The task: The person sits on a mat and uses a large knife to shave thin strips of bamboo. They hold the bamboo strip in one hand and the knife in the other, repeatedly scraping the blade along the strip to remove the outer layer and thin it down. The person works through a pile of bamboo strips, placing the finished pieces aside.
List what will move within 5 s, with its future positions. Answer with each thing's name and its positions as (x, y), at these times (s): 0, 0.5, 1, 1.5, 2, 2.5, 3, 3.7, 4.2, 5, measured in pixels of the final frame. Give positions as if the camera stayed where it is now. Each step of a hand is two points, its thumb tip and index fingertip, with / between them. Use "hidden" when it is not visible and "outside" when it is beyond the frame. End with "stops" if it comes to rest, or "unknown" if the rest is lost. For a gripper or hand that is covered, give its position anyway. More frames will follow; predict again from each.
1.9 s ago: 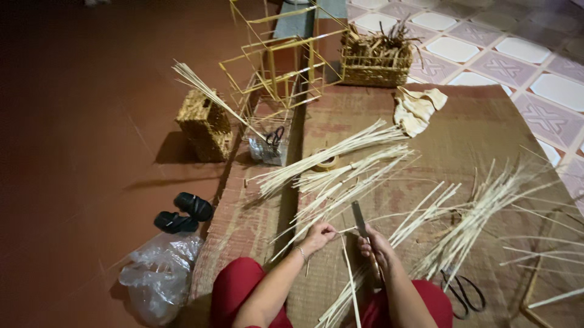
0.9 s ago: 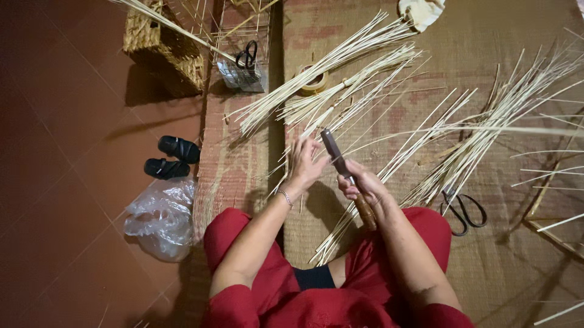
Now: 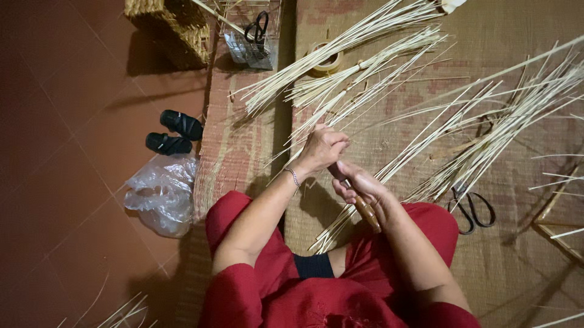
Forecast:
large knife with wooden handle: (351, 189) (331, 194) (401, 152) (375, 148) (416, 145) stops
thin pale bamboo strip: (470, 86) (362, 92) (369, 83) (402, 115) (385, 57) (356, 70) (340, 23) (342, 29) (326, 43) hidden
left hand: (347, 142)/(347, 143) (336, 98)/(340, 96) (308, 113)/(309, 116) (342, 141)/(344, 141) (327, 94)/(331, 87) (309, 110)/(311, 107) (302, 66)/(302, 62) (291, 65)/(291, 62) (279, 73)/(280, 69) (318, 116)/(317, 118)
right hand: (338, 160)/(335, 172) (321, 180)/(313, 185) (416, 130)/(398, 131) (381, 127)/(362, 122) (431, 123)/(408, 121) (428, 123)/(408, 123) (427, 120)/(407, 119) (422, 121)/(403, 122) stops

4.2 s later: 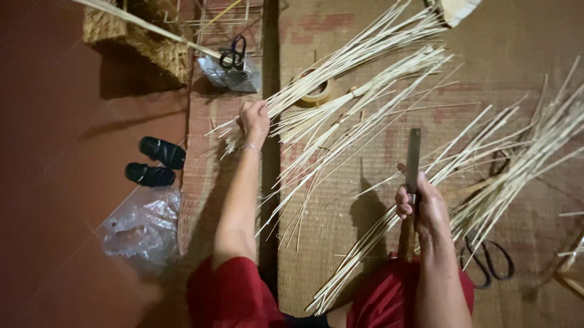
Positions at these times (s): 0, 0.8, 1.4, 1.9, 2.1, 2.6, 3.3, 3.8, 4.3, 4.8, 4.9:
large knife with wooden handle: (411, 193) (411, 197) (417, 198) (426, 193) (420, 193) (415, 192) (407, 193) (375, 199) (365, 200) (386, 204) (386, 214)
long pale bamboo strip: hidden hidden hidden hidden hidden (373, 125) (378, 123) (375, 109) (362, 85) (154, 118) (146, 144)
left hand: (265, 106)/(265, 102) (308, 153)/(308, 155) (334, 157)/(333, 149) (332, 150)/(329, 152) (334, 149)/(333, 152) (331, 148)/(330, 148) (336, 155)/(338, 154) (338, 151)/(338, 150) (337, 129)/(339, 122) (219, 133)/(211, 131) (200, 149)/(191, 151)
right hand: (423, 172)/(400, 166) (424, 175)/(399, 171) (429, 175)/(405, 172) (441, 172)/(416, 167) (433, 171)/(411, 168) (428, 170)/(406, 169) (416, 174)/(404, 170) (378, 174)/(360, 180) (364, 180)/(353, 183) (389, 182)/(372, 176) (395, 194)/(369, 181)

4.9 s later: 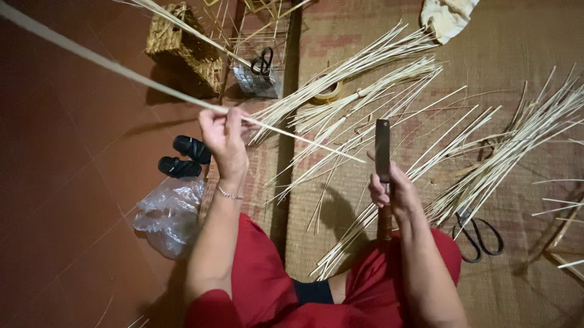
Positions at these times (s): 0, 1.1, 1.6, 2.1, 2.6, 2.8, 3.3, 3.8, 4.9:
large knife with wooden handle: (383, 179) (380, 186) (349, 188) (348, 200) (346, 205) stops
long pale bamboo strip: (196, 101) (242, 140) (263, 164) (268, 180) (267, 185) (267, 185) (267, 183) (269, 184) (265, 179)
left hand: (235, 108)/(227, 110) (225, 138)/(225, 136) (326, 172)/(331, 166) (316, 177)/(319, 176) (322, 182)/(322, 181) stops
right hand: (391, 160)/(368, 154) (393, 167)/(372, 168) (361, 168)/(333, 170) (359, 188)/(338, 170) (357, 187)/(328, 182) (359, 184)/(329, 176) (359, 184)/(328, 174) (360, 185)/(329, 176) (355, 185)/(331, 183)

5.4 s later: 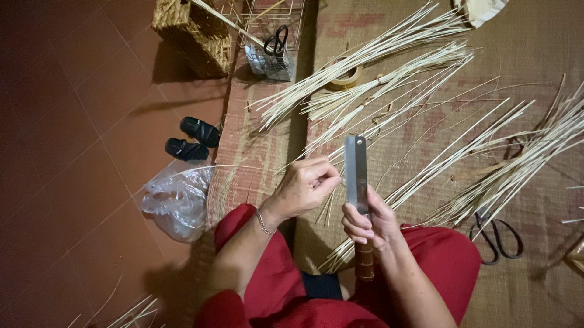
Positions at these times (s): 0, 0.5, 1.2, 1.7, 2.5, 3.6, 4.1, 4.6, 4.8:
long pale bamboo strip: (251, 168) (248, 164) (257, 177) (256, 183) (251, 175) (267, 187) (268, 195) stops

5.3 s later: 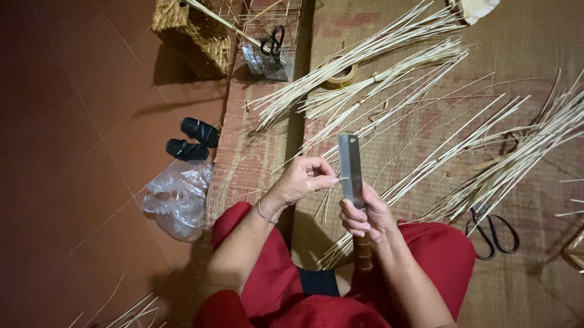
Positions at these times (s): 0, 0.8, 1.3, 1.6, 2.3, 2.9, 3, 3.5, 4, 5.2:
large knife with wooden handle: (357, 203) (356, 203) (354, 200) (354, 199) (352, 199) (353, 194) (355, 194) (367, 196) (363, 215) (388, 308)
long pale bamboo strip: (260, 190) (258, 190) (258, 194) (260, 195) (258, 194) (269, 194) (268, 193) (272, 188) (281, 199) (246, 261)
left hand: (335, 181)/(332, 179) (331, 179)/(329, 178) (335, 178)/(331, 178) (339, 179)/(329, 179) (330, 176)/(330, 177) (324, 175)/(325, 179) (324, 172)/(325, 177) (329, 173)/(330, 173) (336, 189)/(335, 191) (323, 318)/(320, 318)
right hand: (368, 186)/(345, 182) (365, 182)/(344, 179) (364, 180)/(343, 180) (365, 179)/(347, 180) (362, 177)/(340, 181) (364, 170)/(344, 175) (366, 170)/(343, 174) (382, 174)/(353, 169) (376, 196)/(345, 192) (416, 300)/(368, 286)

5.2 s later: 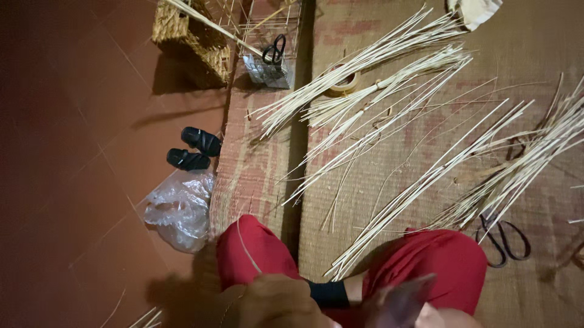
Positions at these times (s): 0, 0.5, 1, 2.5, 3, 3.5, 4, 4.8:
large knife with wooden handle: (397, 310) (400, 237) (404, 182) (370, 198) (375, 174) (387, 171) (381, 178) (359, 237)
long pale bamboo strip: (255, 266) (336, 264) (327, 216) (336, 183) (343, 166) (357, 158) (367, 166) (388, 237)
left hand: (336, 323)/(333, 323) (328, 259)/(326, 257) (332, 218)/(330, 213) (329, 184)/(328, 184) (329, 174)/(330, 174) (329, 171)/(327, 171) (328, 163)/(329, 163) (336, 213)/(329, 216)
right hand: (425, 301)/(375, 288) (423, 218)/(380, 210) (427, 161)/(399, 159) (376, 182)/(351, 183) (381, 157)/(370, 160) (395, 154)/(383, 156) (387, 155)/(366, 161) (369, 217)/(339, 222)

